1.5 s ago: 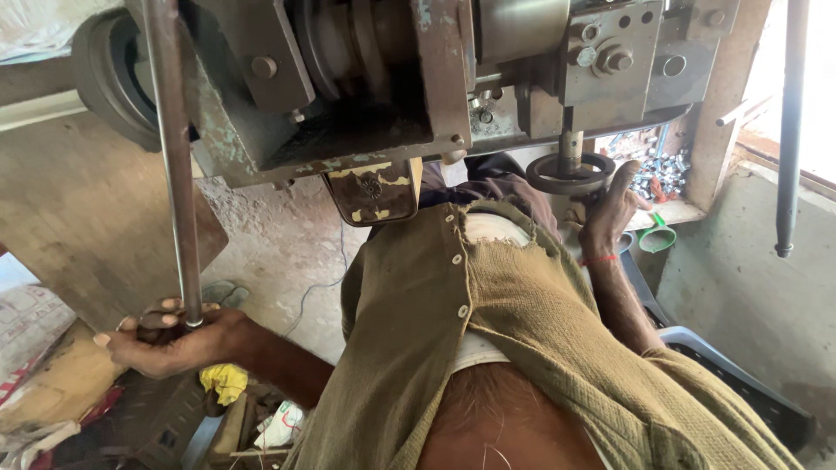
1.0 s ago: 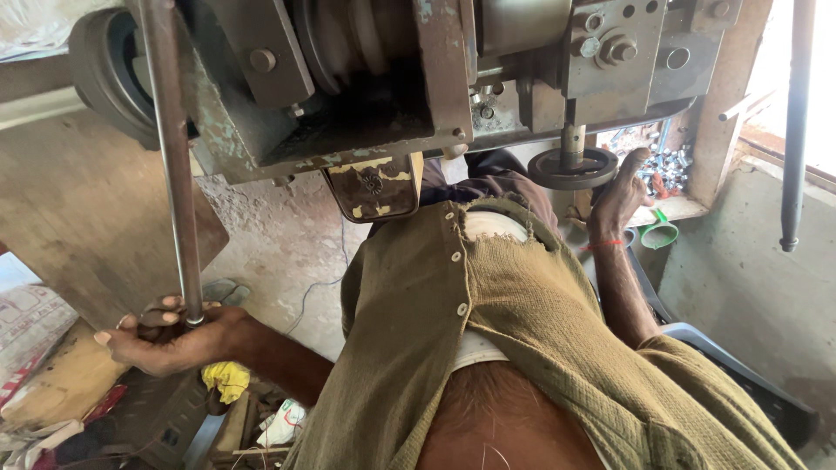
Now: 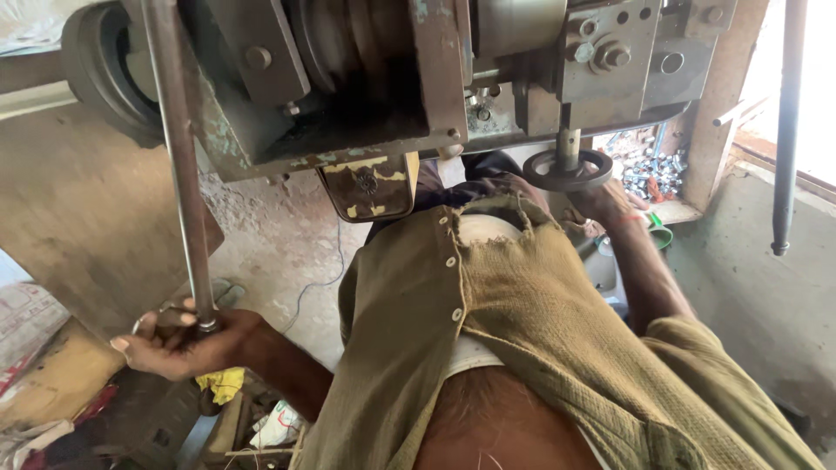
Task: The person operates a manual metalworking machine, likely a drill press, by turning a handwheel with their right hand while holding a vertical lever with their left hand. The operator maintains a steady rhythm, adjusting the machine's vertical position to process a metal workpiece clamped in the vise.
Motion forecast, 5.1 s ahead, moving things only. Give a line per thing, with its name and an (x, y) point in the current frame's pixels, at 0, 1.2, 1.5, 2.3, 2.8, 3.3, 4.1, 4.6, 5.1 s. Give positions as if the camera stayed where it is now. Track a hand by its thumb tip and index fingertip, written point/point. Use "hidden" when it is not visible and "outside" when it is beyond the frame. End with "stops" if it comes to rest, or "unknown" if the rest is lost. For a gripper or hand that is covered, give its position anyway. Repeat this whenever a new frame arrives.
long shiny steel lever: (183, 159) (167, 156) (168, 155) (161, 154) (173, 157) (170, 157) (169, 157) (167, 159) (176, 158)
left hand: (134, 347)/(142, 323) (141, 323)/(103, 323) (117, 343)/(101, 320) (115, 345)/(109, 318) (93, 349)/(123, 325) (97, 344)/(126, 315) (110, 350)/(122, 316) (160, 303)/(106, 335) (157, 301)/(111, 336)
right hand: (556, 175)/(543, 164) (643, 160)/(587, 176) (643, 155)/(588, 168) (533, 196)/(524, 193) (543, 204)/(537, 201) (604, 174)/(575, 199) (646, 157)/(594, 162) (585, 169)/(574, 167) (557, 177)/(548, 164)

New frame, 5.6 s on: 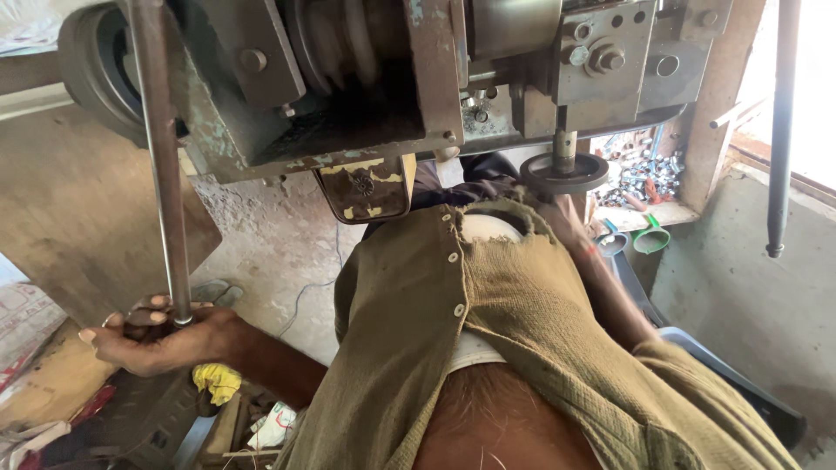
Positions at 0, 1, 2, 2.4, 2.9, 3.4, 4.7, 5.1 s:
left hand: (80, 341)/(114, 318) (155, 309)/(107, 336) (83, 348)/(107, 326) (85, 342)/(118, 321) (87, 345)/(117, 316) (150, 321)/(104, 336) (153, 307)/(103, 339) (144, 311)/(93, 335)
right hand: (537, 189)/(532, 184) (607, 175)/(574, 187) (529, 189)/(524, 183) (536, 192)/(533, 184) (637, 162)/(582, 169) (596, 174)/(570, 196) (558, 172)/(553, 168) (633, 165)/(584, 164)

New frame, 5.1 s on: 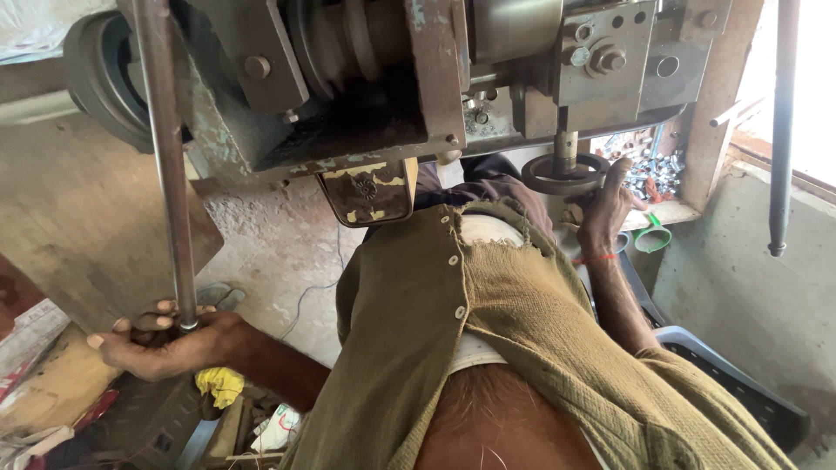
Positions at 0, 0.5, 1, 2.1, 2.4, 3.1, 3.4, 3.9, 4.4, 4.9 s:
left hand: (147, 313)/(98, 337) (151, 312)/(100, 343) (157, 311)/(111, 344) (141, 315)/(88, 341) (161, 313)/(116, 344) (162, 315)/(116, 349) (158, 311)/(110, 344) (165, 309)/(116, 350) (163, 314)/(108, 352) (125, 352)/(102, 332)
right hand: (633, 164)/(584, 164) (644, 155)/(590, 185) (584, 167)/(569, 167) (536, 196)/(535, 188) (637, 164)/(589, 164) (640, 164)/(590, 195) (525, 195)/(526, 191) (533, 185)/(524, 182) (581, 196)/(573, 181) (632, 169)/(589, 169)

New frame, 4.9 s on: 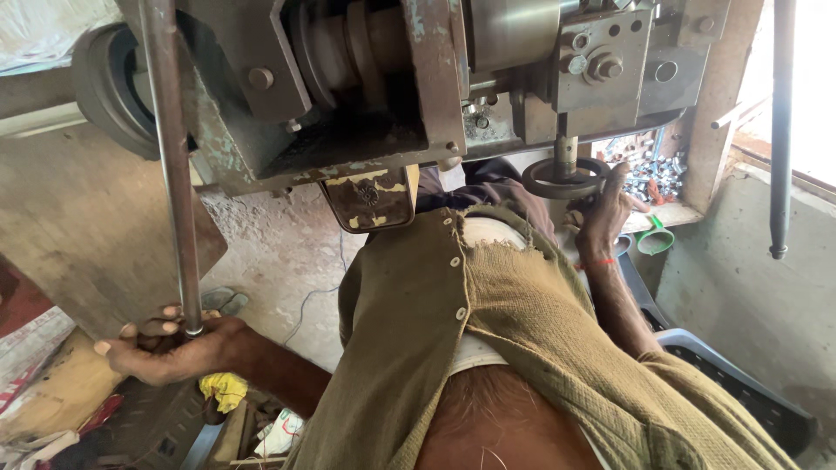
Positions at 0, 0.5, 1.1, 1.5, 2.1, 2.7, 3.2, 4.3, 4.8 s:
left hand: (126, 351)/(102, 331) (156, 323)/(108, 338) (159, 307)/(105, 337) (159, 308)/(104, 341) (100, 349)/(134, 319) (146, 331)/(107, 337) (108, 351)/(120, 318) (96, 352)/(121, 323) (96, 350)/(130, 331)
right hand: (629, 170)/(587, 170) (644, 163)/(588, 181) (536, 172)/(538, 168) (531, 192)/(530, 176) (570, 181)/(566, 170) (637, 168)/(586, 168) (637, 161)/(592, 192) (526, 192)/(519, 184) (558, 191)/(554, 208)

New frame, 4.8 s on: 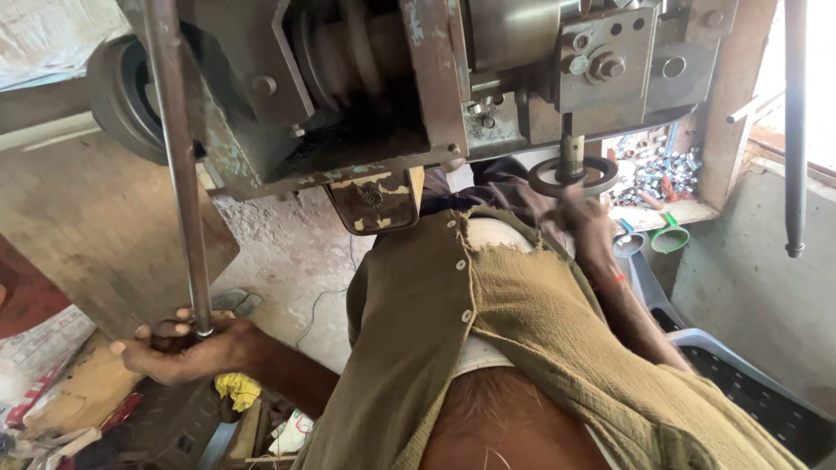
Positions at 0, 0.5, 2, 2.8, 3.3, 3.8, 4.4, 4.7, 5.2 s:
round metal handwheel: (572, 175) (576, 172) (554, 180) (530, 243) stops
long shiny steel lever: (182, 164) (185, 161) (203, 174) (266, 185) (278, 207) (292, 211) (302, 224) (306, 226) (307, 233)
left hand: (114, 351)/(146, 333) (119, 349)/(149, 322) (159, 322)/(185, 307) (289, 249)/(278, 228) (304, 254)/(291, 242) (315, 259)/(303, 247) (327, 267)/(315, 256) (330, 267)/(316, 253) (336, 273)/(321, 257)
right hand: (566, 191)/(563, 209) (656, 160)/(597, 166) (525, 192)/(519, 185) (575, 84)/(584, 8) (573, 37)/outside (600, 24)/outside (590, 15)/outside (600, 5)/outside outside

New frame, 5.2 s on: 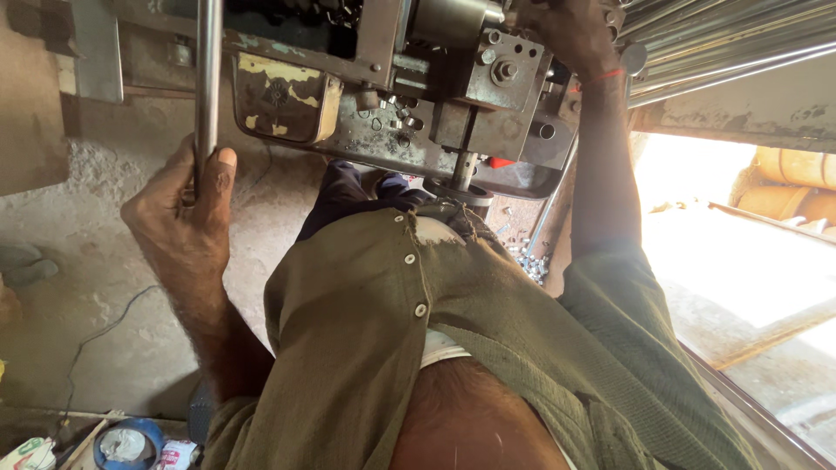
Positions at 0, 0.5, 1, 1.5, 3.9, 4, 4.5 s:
long shiny steel lever: (208, 81) (212, 83) (210, 83) (219, 83) (195, 45) (198, 46) (173, 22)
left hand: (227, 148)/(207, 133) (231, 153)/(213, 138) (231, 155)/(209, 138) (239, 172)/(219, 152) (224, 194)/(213, 174) (226, 194)/(215, 172) (213, 189)/(198, 159)
right hand: (519, 21)/(522, 10) (512, 8)/(515, 9) (517, 12)/(517, 8) (513, 19)/(512, 20) (518, 20)/(515, 39) (519, 42)/(516, 54) (568, 90)/(555, 89)

